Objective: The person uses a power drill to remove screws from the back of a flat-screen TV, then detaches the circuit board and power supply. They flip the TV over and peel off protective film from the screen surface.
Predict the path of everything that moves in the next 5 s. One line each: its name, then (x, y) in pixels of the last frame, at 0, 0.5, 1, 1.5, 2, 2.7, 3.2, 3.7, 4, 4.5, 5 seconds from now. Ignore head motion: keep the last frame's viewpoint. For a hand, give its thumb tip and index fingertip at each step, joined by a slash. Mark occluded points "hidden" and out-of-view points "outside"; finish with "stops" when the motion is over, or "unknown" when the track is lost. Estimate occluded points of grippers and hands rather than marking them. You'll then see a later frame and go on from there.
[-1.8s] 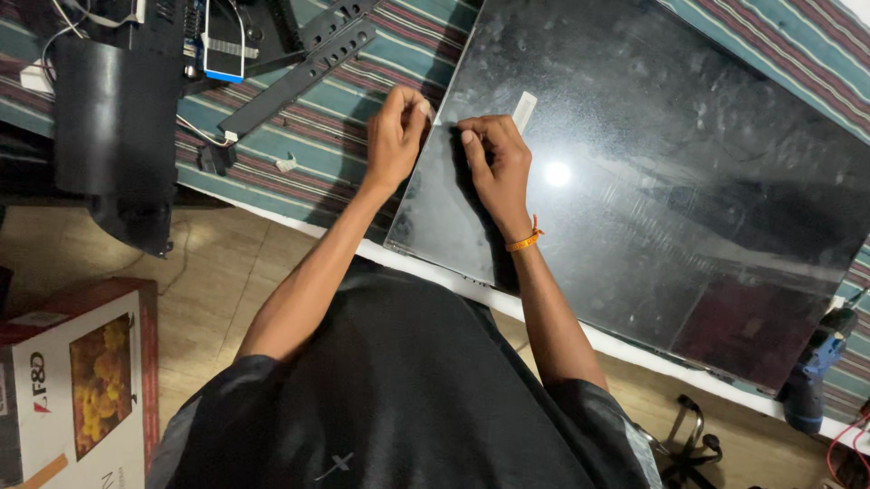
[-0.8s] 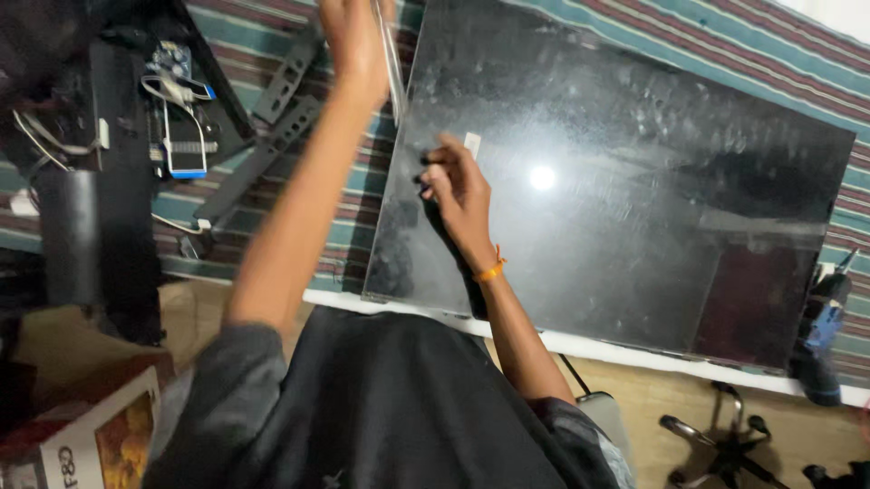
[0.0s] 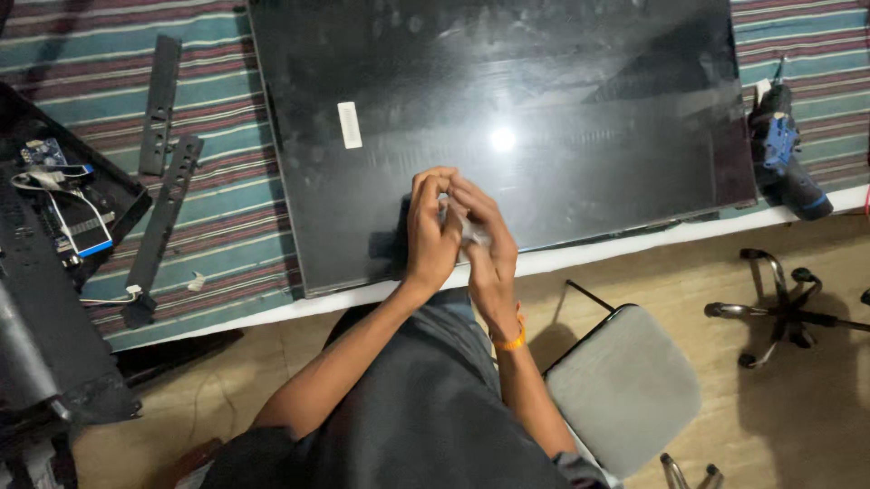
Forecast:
clear plastic film strip: (469, 231) (583, 315) hidden hidden hidden (721, 233) hidden hidden hidden hidden hidden
white-fronted wooden drawer: hidden hidden (560, 266) (560, 266) (560, 266) hidden hidden hidden hidden (608, 271) (633, 339)
left hand: (457, 199)/(457, 181) (583, 273)/(583, 255) (650, 340)/(655, 317) (668, 318)/(653, 286) (640, 274)/(633, 276) (728, 229)/(718, 230) (777, 177)/(766, 164) (749, 177)/(739, 168) (604, 238)/(593, 236) (510, 253)/(524, 240) (477, 324)/(470, 318)
right hand: (466, 237)/(455, 204) (585, 299)/(574, 277) (688, 331)/(671, 285) (669, 357)/(663, 321) (629, 316)/(625, 309) (724, 243)/(717, 239) (786, 181)/(825, 126) (770, 177)/(808, 128) (791, 208)/(802, 196) (563, 294)/(553, 267) (570, 333)/(567, 324)

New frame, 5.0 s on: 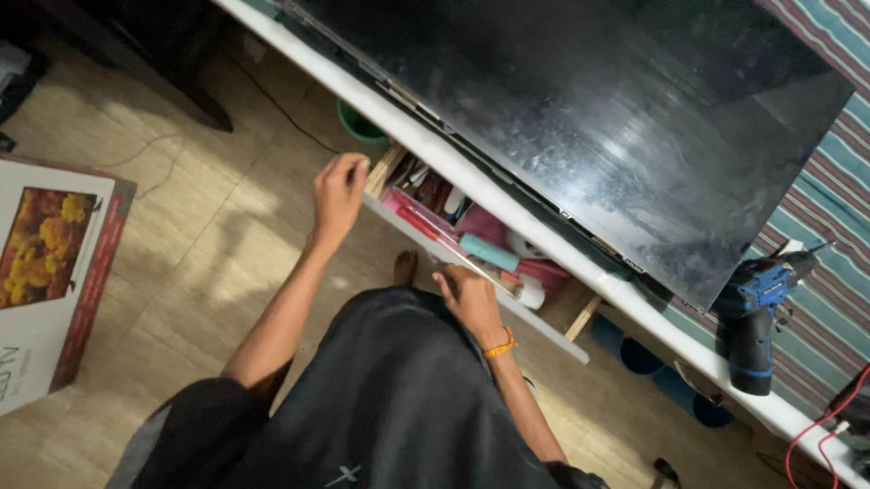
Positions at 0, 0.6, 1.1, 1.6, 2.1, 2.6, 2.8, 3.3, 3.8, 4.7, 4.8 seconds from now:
white-fronted wooden drawer: (469, 276) (483, 240) stops
thin flexible metal pry sheet: hidden hidden hidden (411, 228) (533, 291) (533, 314) (534, 300) (541, 281) (541, 280) (563, 293) (545, 282)
long narrow green circuit board: hidden hidden hidden hidden hidden (474, 180) (478, 182) (493, 164) stops
left hand: (364, 158)/(364, 154) (398, 206)/(390, 175) (410, 207)/(398, 188) (399, 196)/(389, 210) (504, 221)/(507, 231) (505, 187)/(501, 189) (512, 191)/(507, 191) (518, 163)/(528, 178) (516, 162)/(527, 180) stops
right hand: (435, 276)/(441, 272) (395, 261)/(398, 255) (406, 283)/(408, 275) (444, 263)/(442, 251) (554, 288)/(550, 281) (555, 305)/(548, 304) (559, 290)/(547, 293) (565, 265)/(551, 272) (567, 263)/(552, 265) (585, 274)/(572, 275) (579, 270)/(565, 276)

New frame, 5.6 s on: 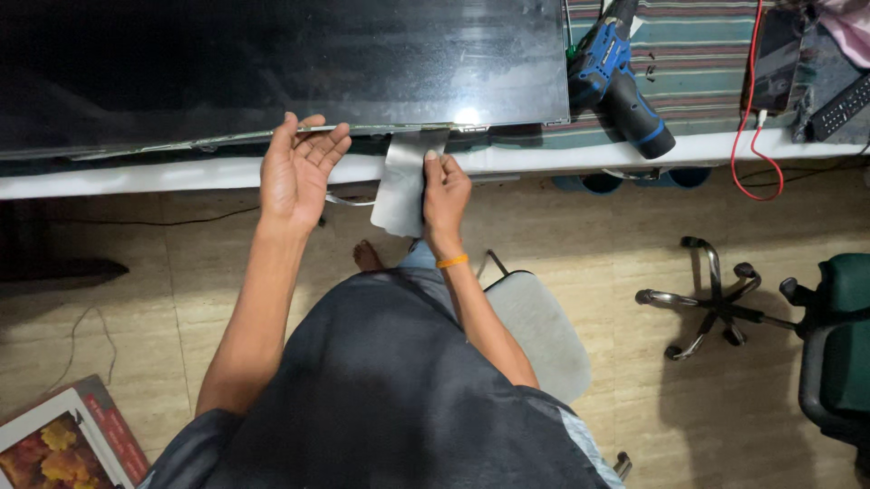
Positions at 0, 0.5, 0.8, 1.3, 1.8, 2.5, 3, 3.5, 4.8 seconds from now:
blue and black cordless drill: (604, 62) (604, 62) (604, 62) (604, 62) (604, 62) (604, 62) (636, 35) outside outside
thin flexible metal pry sheet: (406, 182) (418, 185) (484, 170) (513, 164) (519, 155) (516, 158) (516, 158) (516, 158) (551, 150)
long narrow green circuit board: (272, 134) (272, 140) (272, 139) (280, 163) (282, 161) (287, 155) hidden hidden hidden
left hand: (288, 114)/(319, 121) (290, 123)/(316, 126) (289, 123)/(314, 127) (287, 149)/(309, 151) (286, 156)/(304, 154) (295, 158)/(320, 164) (430, 111)/(439, 118) (620, 36)/(617, 25) (590, 77)/(566, 73)
right hand: (432, 151)/(425, 169) (455, 138)/(448, 153) (516, 136)/(505, 154) (543, 124)/(531, 142) (537, 142)/(528, 143) (590, 134)/(590, 130) (636, 78)/(676, 2) (634, 72)/(644, 63) (556, 119)/(550, 139)

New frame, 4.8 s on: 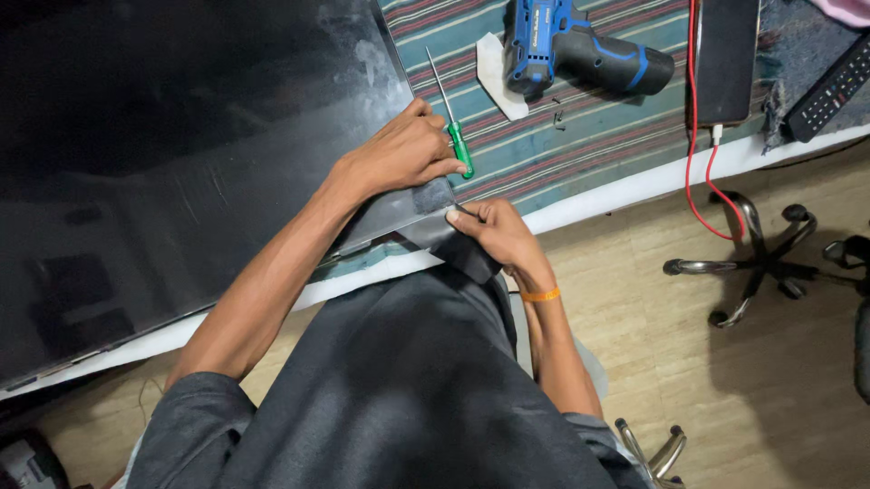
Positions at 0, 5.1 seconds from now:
thin flexible metal pry sheet: (455, 246) outside
right hand: (449, 217)/(450, 235) outside

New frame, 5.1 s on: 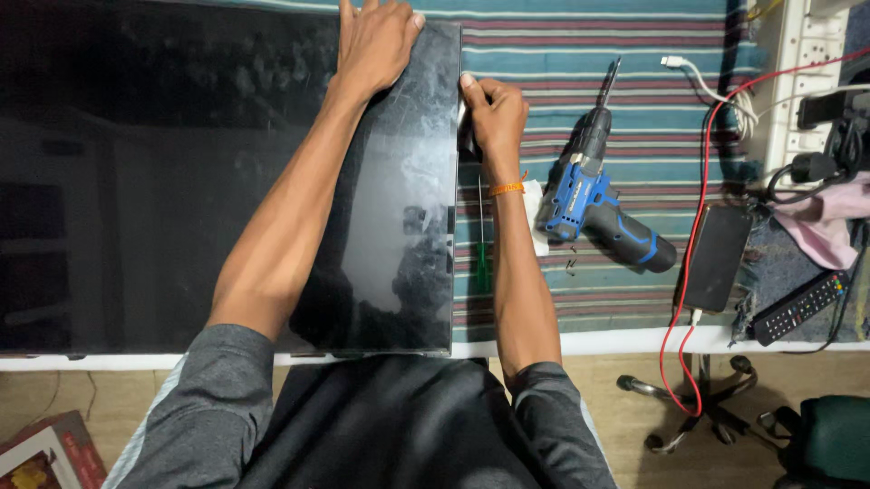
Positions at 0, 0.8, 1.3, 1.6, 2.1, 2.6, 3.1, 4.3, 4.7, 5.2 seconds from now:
thin flexible metal pry sheet: (466, 129) (469, 74) (470, 150) (472, 131) (474, 101) (470, 141) (471, 89) (513, 54) (513, 41) (512, 29)
right hand: (465, 74)/(473, 101) (462, 8)/(480, 54) (464, 124)/(474, 140) (481, 91)/(483, 119) (486, 39)/(491, 74) (474, 78)/(475, 104) (474, 22)/(477, 61) (466, 21)/(499, 24) (461, 20)/(484, 23) (455, 18)/(479, 21)

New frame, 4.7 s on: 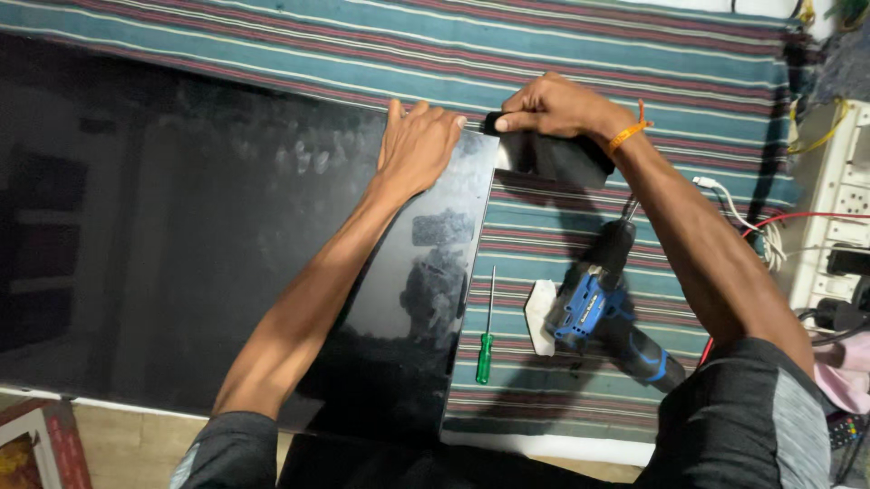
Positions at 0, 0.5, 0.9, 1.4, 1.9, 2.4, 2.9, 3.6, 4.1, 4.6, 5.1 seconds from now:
thin flexible metal pry sheet: (546, 155) (547, 143) (544, 163) (524, 207) (515, 215) (525, 217) (491, 357) (488, 228) (494, 212) (522, 182) (521, 175)
left hand: (461, 120)/(454, 125) (461, 119)/(451, 131) (463, 125)/(454, 129) (474, 129)/(458, 140) (477, 130)/(456, 144) (472, 130)/(454, 142) (471, 131)/(454, 140) (468, 130)/(456, 135) (464, 129)/(452, 141) stops
right hand: (498, 130)/(520, 131) (491, 125)/(515, 128) (499, 128)/(519, 133) (505, 149)/(501, 158) (506, 152)/(507, 167) (510, 164)/(506, 170) (478, 301)/(478, 302) (503, 180)/(493, 200) (505, 150)/(498, 165) (485, 128)/(503, 139) (470, 124)/(500, 133)

